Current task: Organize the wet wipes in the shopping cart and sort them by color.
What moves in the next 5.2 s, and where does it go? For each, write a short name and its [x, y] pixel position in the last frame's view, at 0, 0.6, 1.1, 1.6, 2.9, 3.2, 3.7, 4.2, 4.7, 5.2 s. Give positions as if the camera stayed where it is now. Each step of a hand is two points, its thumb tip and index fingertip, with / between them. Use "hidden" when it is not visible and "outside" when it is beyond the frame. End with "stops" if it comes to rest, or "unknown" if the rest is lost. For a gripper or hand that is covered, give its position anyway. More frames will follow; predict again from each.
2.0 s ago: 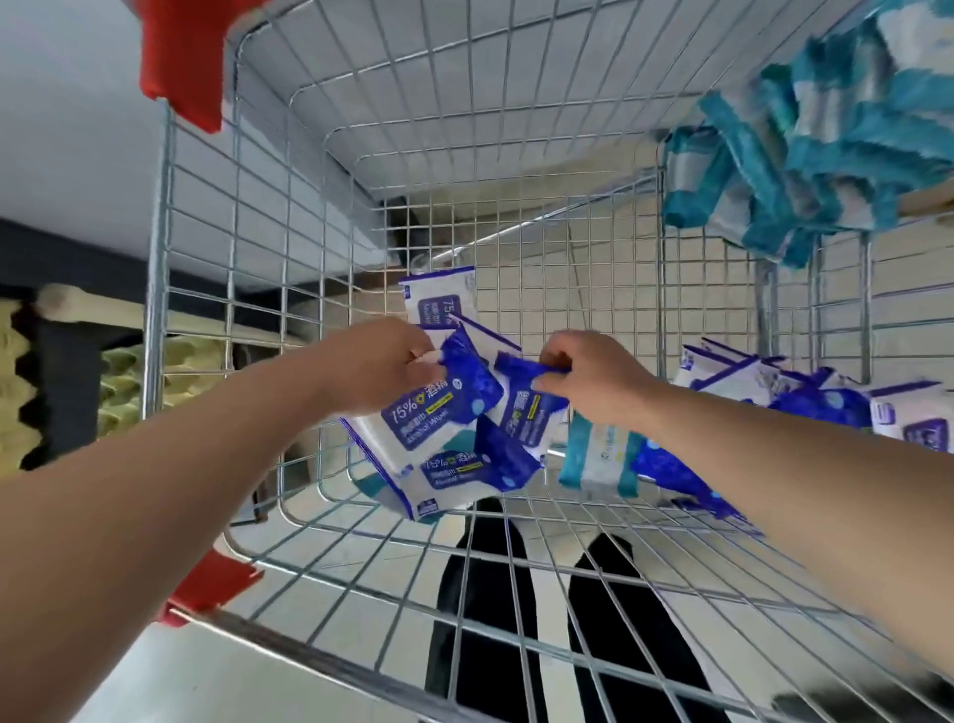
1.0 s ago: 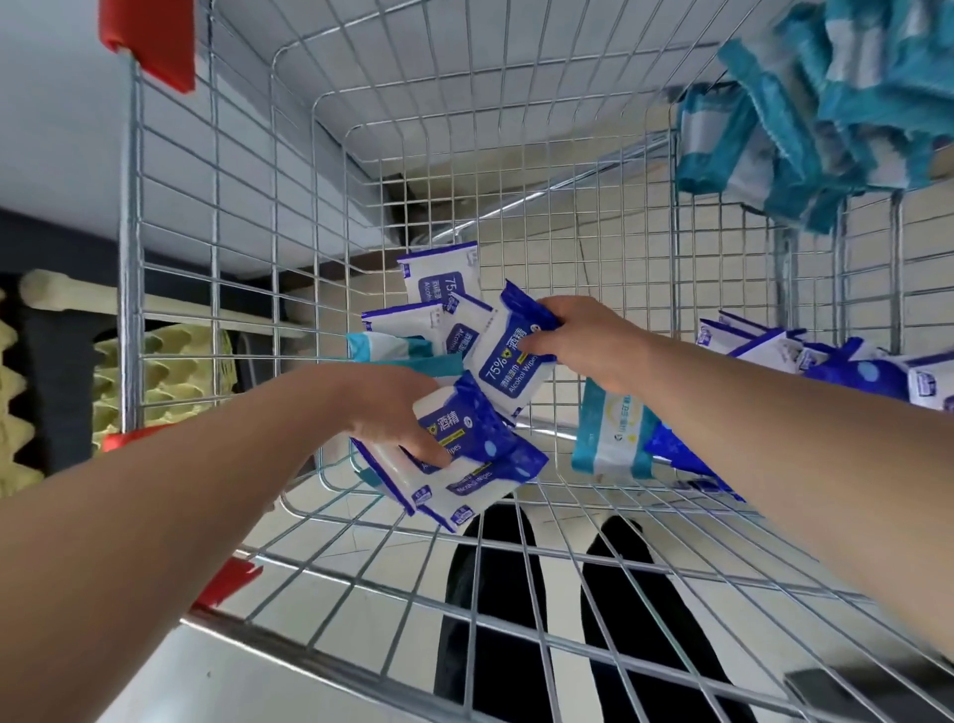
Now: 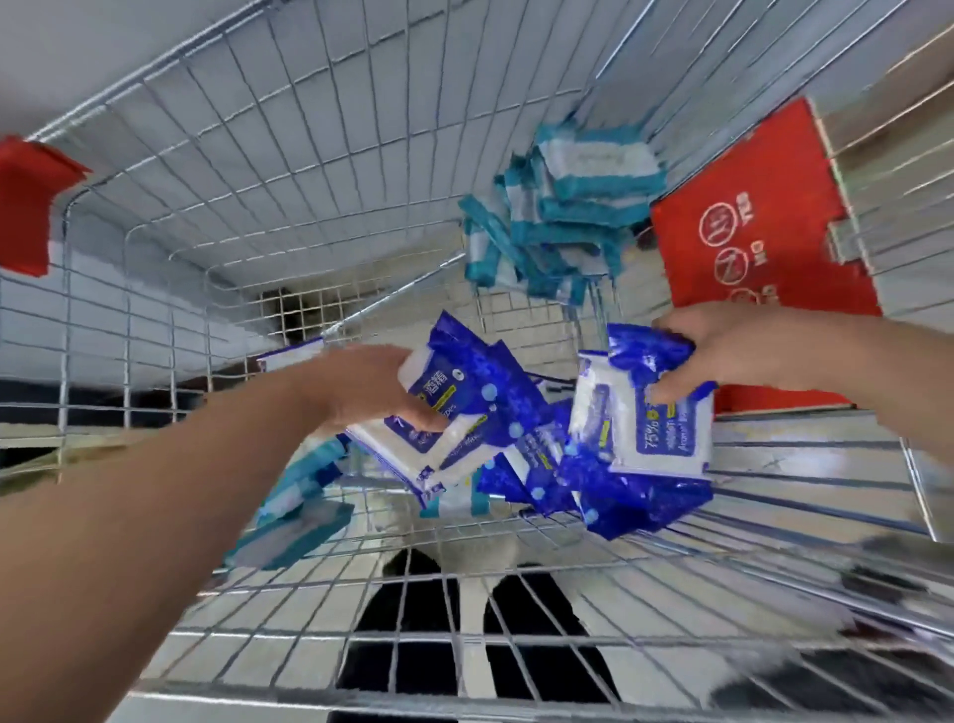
dark blue wipe packs bunch: [444, 405] [555, 393] [643, 408] [682, 467] hidden hidden hidden hidden hidden hidden
dark blue wipe packs bunch: [648, 410] [664, 456] [691, 478] hidden hidden hidden hidden hidden hidden hidden
light blue wipe pack: [455, 496] [455, 496] [455, 496] [455, 496] [361, 405] [339, 403] [343, 363] [350, 365] [394, 405] [364, 446]
light blue wipe packs bunch: [295, 499] [295, 499] [295, 499] [295, 499] [295, 499] [295, 499] [153, 425] [182, 439] [214, 466] [259, 488]
left hand: [466, 441]/[444, 399] [539, 419]/[547, 397] [633, 427]/[625, 396] [614, 459]/[608, 442] [283, 461]/[271, 425] [266, 416]/[262, 385] [258, 346]/[264, 343] [313, 416]/[266, 357] [292, 431]/[286, 394] [298, 539]/[286, 475]
right hand: [654, 406]/[648, 375] [669, 402]/[637, 374] [652, 382]/[639, 363] [676, 449]/[658, 400] [385, 376]/[368, 371] [360, 374]/[341, 366] [365, 344]/[349, 332] [377, 364]/[370, 353] [431, 390]/[425, 382] [379, 472]/[372, 444]

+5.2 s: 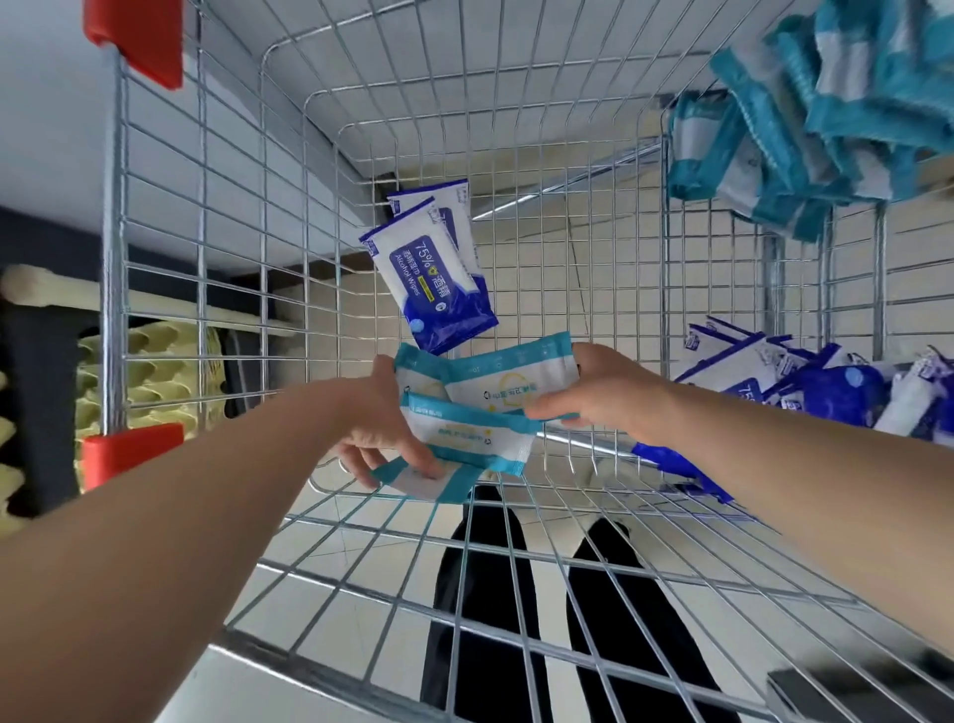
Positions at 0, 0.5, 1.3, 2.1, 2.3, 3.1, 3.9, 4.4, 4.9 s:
pair of dark blue wipe packs: [432, 273] [432, 273] [432, 273] [432, 273] [432, 273] [432, 273] [432, 273] [435, 272] [463, 273]
light blue wipe pack: [510, 380] [509, 379] [583, 254] outside outside outside hidden hidden hidden
light blue wipe packs bunch: [459, 435] [458, 426] [510, 345] [907, 75] [928, 61] outside [936, 18] outside outside
left hand: [433, 476]/[412, 397] [443, 448]/[436, 374] [484, 302]/[469, 288] outside/[869, 2] outside outside outside [421, 292]/[397, 258] [461, 266]/[445, 246]
right hand: [528, 415]/[518, 379] [522, 434]/[511, 381] [585, 310]/[578, 287] outside outside outside outside [488, 289]/[494, 235] [482, 277]/[481, 245]

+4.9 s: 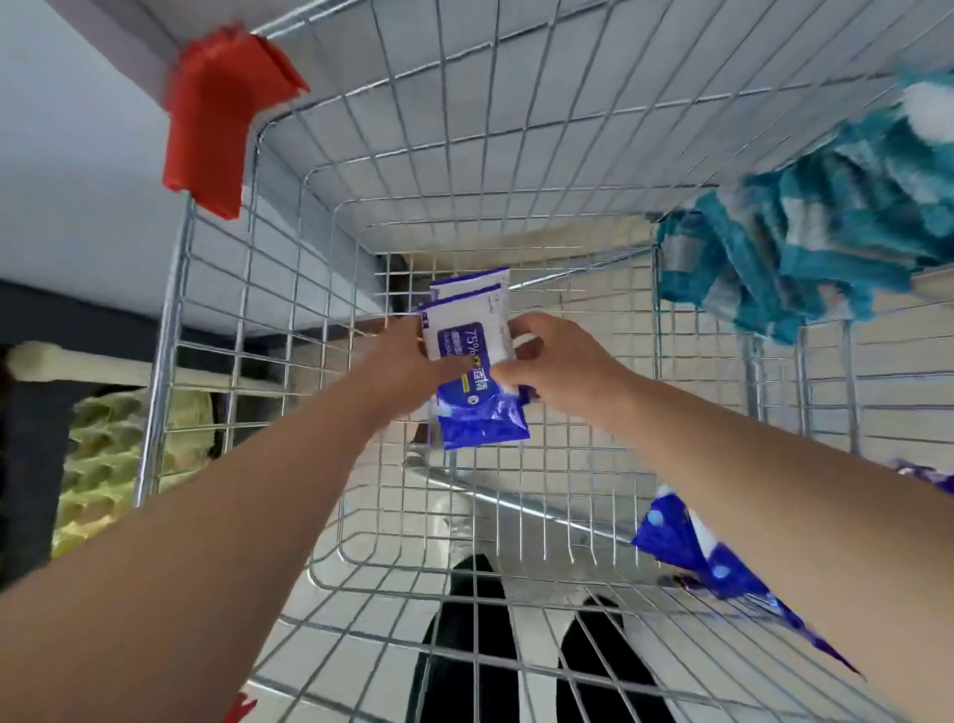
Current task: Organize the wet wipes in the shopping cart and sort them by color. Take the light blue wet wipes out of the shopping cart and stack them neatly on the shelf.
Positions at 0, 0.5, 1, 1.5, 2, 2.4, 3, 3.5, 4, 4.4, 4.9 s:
pair of dark blue wipe packs: [474, 365] outside outside outside stops
light blue wipe packs bunch: [932, 112] [932, 112] [932, 112] [932, 112] [899, 131] [802, 147] [793, 156] [749, 185] [732, 198] [734, 206] [948, 85]
light blue wipe packs bunch: hidden hidden hidden hidden hidden outside outside [892, 178] [872, 187] [910, 189] outside
left hand: [473, 360]/[457, 338] outside/[866, 436] outside/[881, 491] [942, 169]/[870, 141] [893, 115]/[861, 115] [851, 135]/[791, 131] [823, 162]/[797, 142] [770, 188]/[764, 164] [748, 199]/[743, 172] [758, 205]/[740, 177] outside
right hand: [495, 374]/[494, 343] outside outside outside outside outside outside [904, 213]/[946, 108] [889, 225]/[903, 130] [927, 210]/outside outside

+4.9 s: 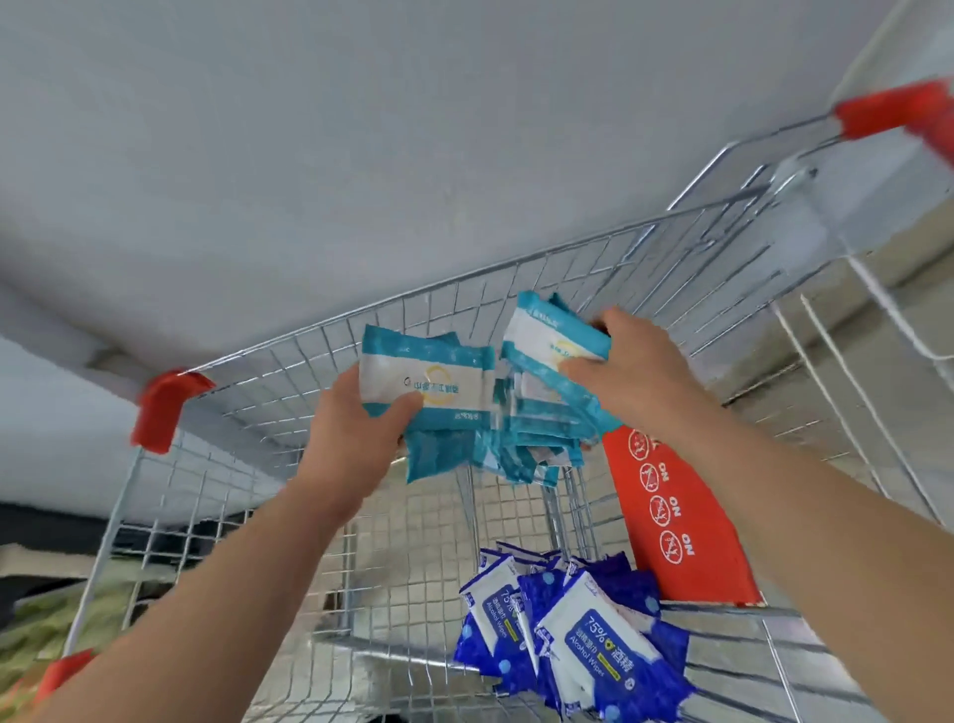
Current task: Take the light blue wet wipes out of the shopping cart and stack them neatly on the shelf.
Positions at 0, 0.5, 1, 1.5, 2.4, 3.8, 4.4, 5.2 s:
light blue wipe packs bunch: [559, 355] [129, 291] hidden hidden hidden hidden hidden hidden
right hand: [562, 359]/[583, 336] [81, 323]/[111, 195] unknown

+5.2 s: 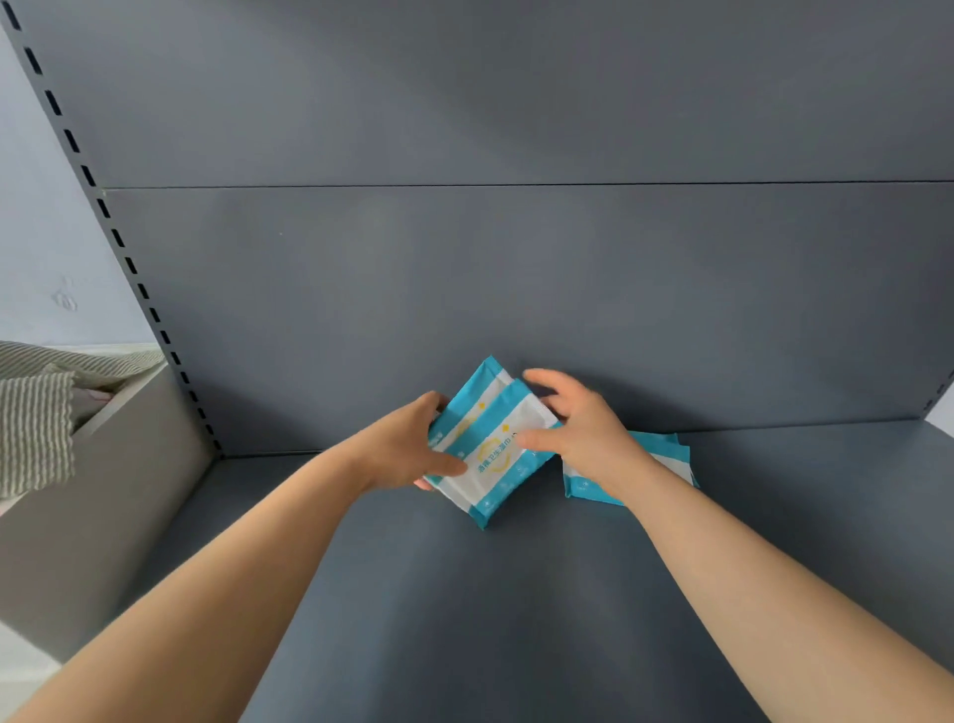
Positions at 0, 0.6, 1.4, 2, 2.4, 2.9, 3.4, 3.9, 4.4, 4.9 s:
light blue wipe packs bunch: [489, 441] [463, 428] [474, 426] [453, 423] [458, 415] [460, 407] [463, 427] hidden hidden hidden
light blue wipe packs bunch: [634, 468] [624, 472] [619, 458] [512, 448] [496, 448] [459, 450] [451, 505] hidden hidden hidden
left hand: [462, 467]/[455, 427] [436, 448]/[414, 425] [464, 451]/[421, 423] [443, 452]/[430, 420] [446, 455]/[425, 423] [440, 451]/[414, 417] [625, 499]/[618, 470] outside outside outside
right hand: [516, 441]/[520, 385] [607, 469]/[602, 419] [576, 445]/[569, 409] [504, 444]/[495, 420] [516, 462]/[547, 433] [484, 461]/[525, 430] [704, 482]/[705, 446] outside outside outside

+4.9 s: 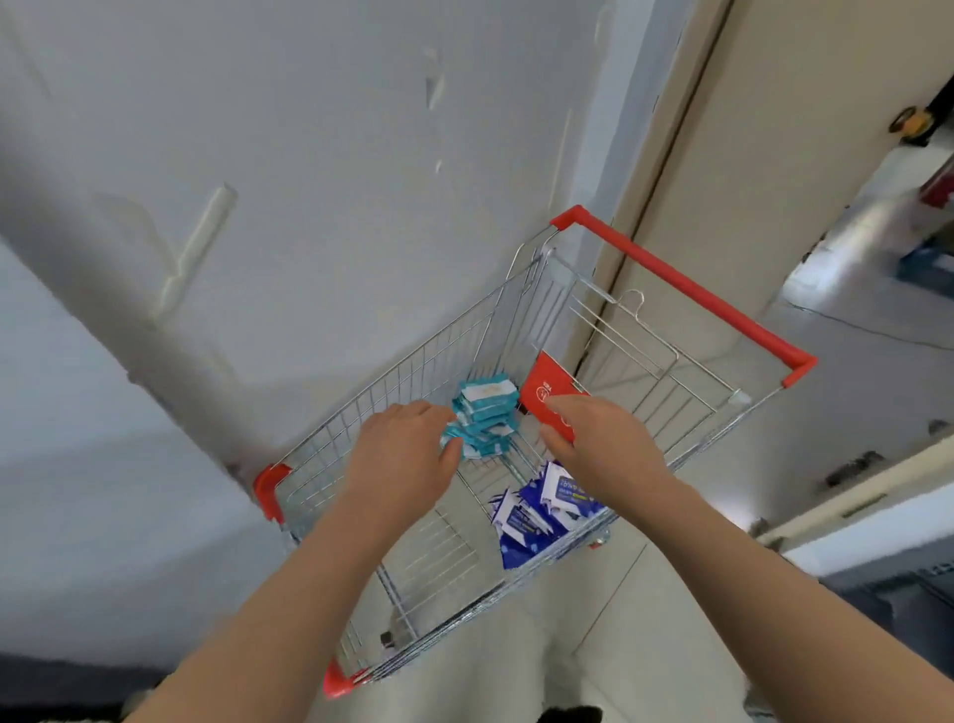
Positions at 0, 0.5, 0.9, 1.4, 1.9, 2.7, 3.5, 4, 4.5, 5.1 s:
light blue wipe packs bunch: [487, 395] [487, 395] [485, 394] [476, 410] [478, 430] [442, 453] [434, 454] [405, 464] outside hidden
light blue wipe packs bunch: hidden hidden hidden hidden [482, 384] [491, 400] [490, 401] [470, 371] [148, 583] hidden
left hand: [463, 425]/[457, 401] [475, 387]/[466, 382] [471, 393]/[469, 398] [469, 402]/[462, 402] [468, 422]/[457, 413] [432, 443]/[427, 435] [424, 446]/[418, 439] [398, 459]/[383, 454] outside unknown
right hand: [540, 416]/[544, 404] [528, 365]/[525, 366] [500, 389]/[491, 384] [500, 397]/[488, 390] [493, 396]/[485, 392] [492, 392]/[495, 390] [489, 397]/[489, 388] [470, 364]/[454, 342] [136, 571]/[113, 538] unknown

